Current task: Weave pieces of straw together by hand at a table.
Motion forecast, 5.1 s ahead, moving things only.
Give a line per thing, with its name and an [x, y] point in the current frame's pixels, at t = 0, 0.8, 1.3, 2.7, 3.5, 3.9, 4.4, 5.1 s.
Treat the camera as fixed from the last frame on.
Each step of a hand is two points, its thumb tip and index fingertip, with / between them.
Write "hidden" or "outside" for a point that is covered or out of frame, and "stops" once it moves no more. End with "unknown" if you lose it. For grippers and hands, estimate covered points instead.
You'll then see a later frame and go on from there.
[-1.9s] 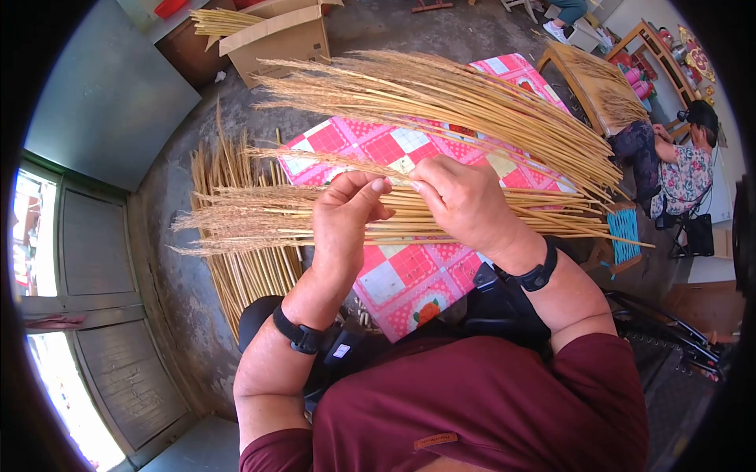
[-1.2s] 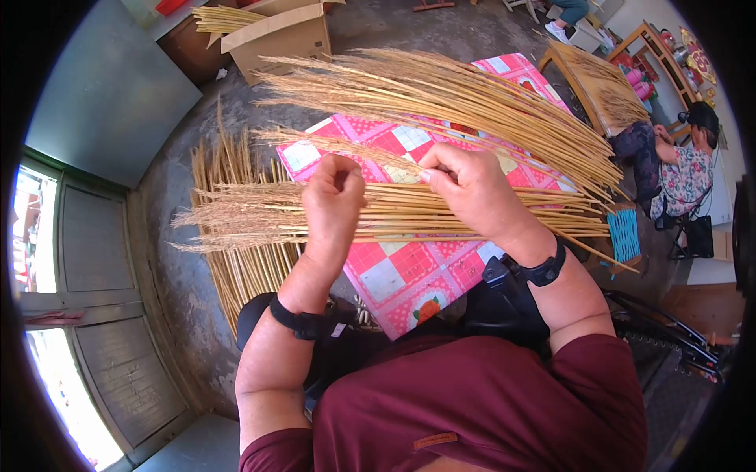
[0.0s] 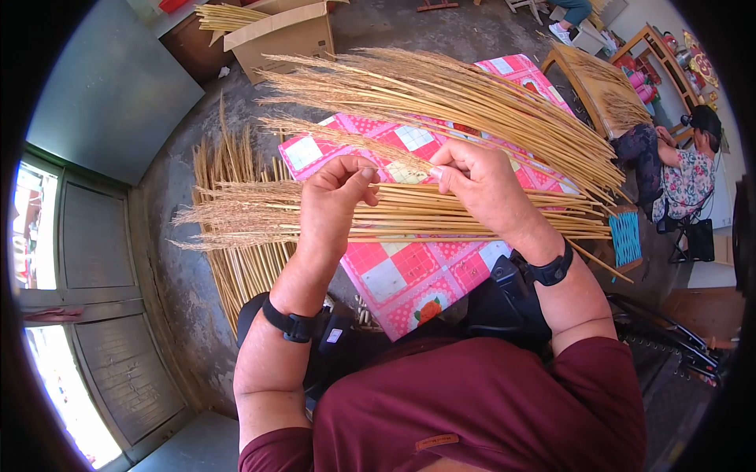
straw stalk with feathery head: [425, 168] [429, 168] [419, 174] [411, 177] [400, 184] [417, 180] [419, 178] [398, 176]
left hand: [369, 170]/[371, 169] [343, 156]/[351, 158] [340, 154]/[344, 163] [340, 160]/[335, 161] [346, 168]/[344, 160] [292, 136]/[296, 140] [354, 152]/[367, 161] [384, 186]/[386, 184]
right hand: [436, 172]/[437, 169] [440, 171]/[444, 171] [431, 179]/[435, 176] [424, 182]/[427, 181] [415, 190]/[419, 192] [431, 184]/[432, 187] [432, 186]/[437, 179] [409, 179]/[412, 185]

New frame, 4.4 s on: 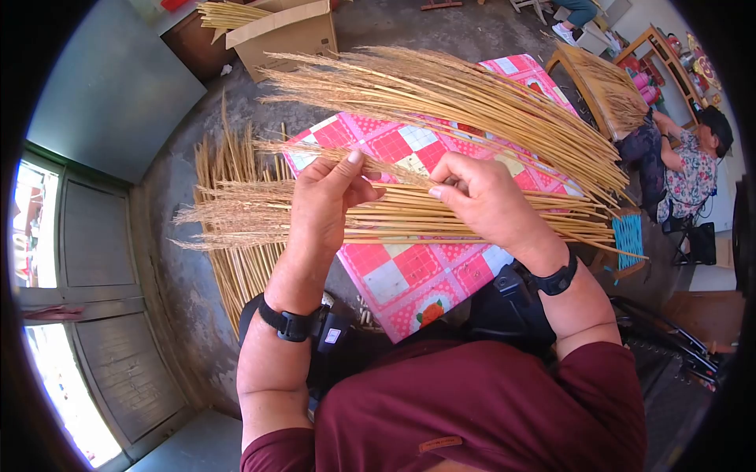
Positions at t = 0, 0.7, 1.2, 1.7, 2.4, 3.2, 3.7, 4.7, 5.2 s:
straw stalk with feathery head: [423, 181] [402, 178] [407, 167] [401, 177] [406, 174] [405, 176] [408, 171] stops
left hand: [357, 153]/[370, 163] [387, 188]/[390, 186] [391, 185]/[398, 181] [391, 182]/[392, 190] [374, 171]/[374, 179] [372, 171]/[375, 182] [383, 177]/[383, 184] [361, 163]/[363, 169] [368, 170]/[373, 172]
right hand: [436, 189]/[441, 182] [413, 181]/[416, 187] [421, 172]/[427, 172] [418, 184]/[420, 179] [419, 176]/[425, 176] [420, 178]/[424, 177] [424, 174]/[430, 174] [423, 179]/[430, 180] [428, 173]/[430, 177]

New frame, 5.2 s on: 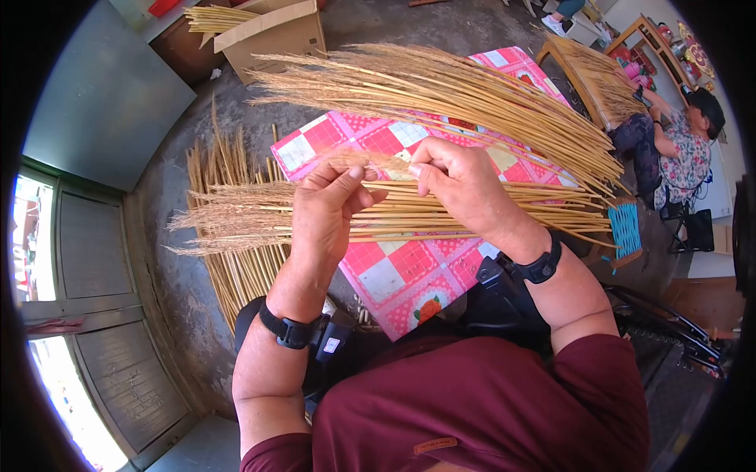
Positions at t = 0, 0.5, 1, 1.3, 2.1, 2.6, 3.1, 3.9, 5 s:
left hand: [357, 168]/[363, 169] [362, 167]/[367, 167] [364, 167]/[364, 169] [366, 171]/[367, 176] [369, 174]/[371, 170] [355, 169]/[370, 167] [365, 175]/[385, 180] [362, 172]/[364, 165] [378, 190]/[383, 185]
right hand: [418, 168]/[421, 172] [416, 167]/[420, 173] [413, 172]/[417, 177] [414, 172]/[416, 175] [413, 167]/[418, 175] [414, 166]/[417, 174] [400, 180]/[403, 176] [404, 168]/[410, 169] [399, 177]/[409, 176]

